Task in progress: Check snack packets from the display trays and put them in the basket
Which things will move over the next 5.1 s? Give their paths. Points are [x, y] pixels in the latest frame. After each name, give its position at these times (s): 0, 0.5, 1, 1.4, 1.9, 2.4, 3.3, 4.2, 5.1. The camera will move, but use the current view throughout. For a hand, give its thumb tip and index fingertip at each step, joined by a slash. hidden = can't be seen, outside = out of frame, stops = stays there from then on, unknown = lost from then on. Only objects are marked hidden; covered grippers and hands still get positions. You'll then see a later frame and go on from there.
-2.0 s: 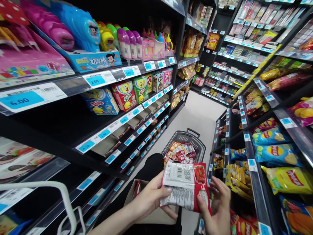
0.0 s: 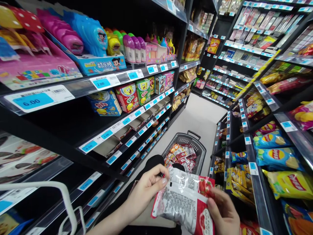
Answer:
red strawberry candy packet: [184, 200] [188, 200] [186, 198] [189, 196] [190, 185] [180, 195] [179, 188] [185, 202] [188, 180]
red strawberry candy packet: [139, 191] [139, 191] [139, 191] [139, 191] [139, 191] [139, 191] [139, 191] [139, 191] [148, 196]
left hand: [171, 180]/[168, 181] [173, 186]/[173, 185] [171, 180]/[154, 190] [165, 176]/[171, 181] [183, 206]/[173, 188] [169, 203]/[177, 168] [172, 177]/[168, 181] [174, 189]/[161, 205] [136, 205]/[152, 180]

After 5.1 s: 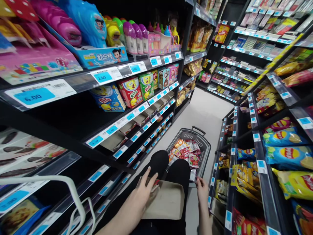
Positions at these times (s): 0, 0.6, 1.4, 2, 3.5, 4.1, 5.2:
red strawberry candy packet: [154, 191] [175, 200] [184, 196] [183, 198] [188, 187] [194, 192] [192, 206]
left hand: [142, 198]/[157, 175] [167, 202]/[169, 218] [170, 192]/[172, 186] [176, 184]/[170, 182] [186, 216]/[192, 180] [181, 191]/[172, 154] [180, 186]/[180, 181]
right hand: [199, 175]/[197, 177] [199, 184]/[179, 181] [200, 210]/[202, 205] [204, 199]/[204, 199] [180, 211]/[173, 208] [207, 203]/[209, 188] [216, 204]/[217, 204]

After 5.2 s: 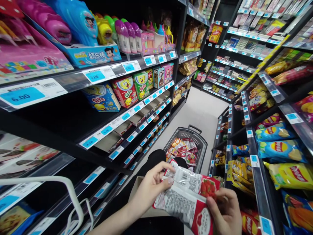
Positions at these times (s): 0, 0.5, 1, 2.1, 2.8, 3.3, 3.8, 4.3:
red strawberry candy packet: [186, 198] [191, 185] [186, 195] [185, 173] [182, 187] [178, 190] [182, 192] [194, 160]
nearly empty cardboard display tray: [154, 201] [154, 201] [154, 201] [154, 201] [154, 201] [154, 201] [154, 201] [162, 199]
left hand: [176, 181]/[175, 177] [175, 181]/[175, 190] [173, 175]/[165, 193] [177, 169]/[174, 166] [171, 187]/[173, 184] [168, 182]/[163, 189] [160, 177]/[160, 165] [143, 187]/[146, 181]
right hand: [210, 197]/[211, 197] [209, 196]/[209, 195] [207, 194]/[203, 191] [201, 189]/[203, 169] [200, 196]/[197, 198] [196, 198]/[195, 202] [201, 193]/[199, 193] [197, 166]/[197, 165]

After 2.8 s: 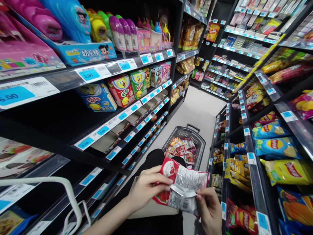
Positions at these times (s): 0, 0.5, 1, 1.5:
red strawberry candy packet: [180, 186] [176, 189] [180, 191] [192, 159]
left hand: [170, 186]/[171, 184] [166, 182]/[162, 189] [158, 177]/[158, 165] [141, 187]/[144, 181]
right hand: [199, 194]/[196, 197] [195, 196]/[193, 201] [199, 192]/[197, 192] [196, 165]/[195, 164]

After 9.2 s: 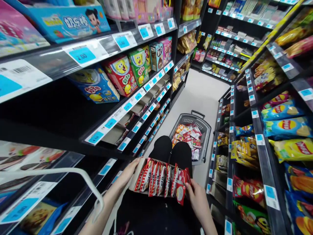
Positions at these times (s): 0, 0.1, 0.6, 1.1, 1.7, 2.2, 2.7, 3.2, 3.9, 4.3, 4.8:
red lychee candy packet: [182, 185] [182, 185] [198, 177] [182, 149] [189, 164] [193, 165] [193, 163] [192, 166] [203, 156] [199, 154] [199, 164]
cardboard display tray full of red packets: hidden [159, 178] [174, 177] stops
right hand: [186, 180]/[184, 180] [187, 180]/[184, 184] [203, 165]/[202, 171] [198, 167]/[207, 144] [211, 172]/[212, 169] [217, 173]/[216, 172] [214, 166]/[212, 168] [213, 165]/[213, 165] [208, 167]/[208, 164] [214, 166]/[218, 157] [217, 156]/[213, 155]

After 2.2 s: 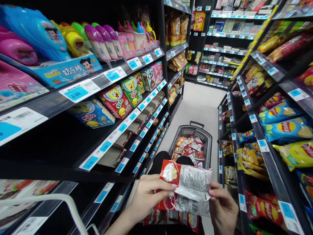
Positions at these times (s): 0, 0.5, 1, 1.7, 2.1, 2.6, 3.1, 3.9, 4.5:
red lychee candy packet: [184, 188] [185, 184] [184, 188] [194, 175] [189, 174] [192, 184] [192, 184] [194, 189] [193, 177]
left hand: [173, 189]/[176, 188] [173, 180]/[174, 186] [175, 177]/[171, 177] [186, 187]/[188, 171] [178, 177]/[185, 171] [175, 174]/[186, 174] [176, 173]/[187, 171] [169, 169]/[194, 178] [196, 205]/[193, 180]
right hand: [210, 196]/[209, 194] [209, 186]/[207, 189] [208, 184]/[210, 184] [199, 189]/[198, 186] [205, 187]/[206, 177] [210, 173]/[207, 173] [210, 174]/[207, 176] [215, 183]/[212, 184] [215, 186]/[202, 170]

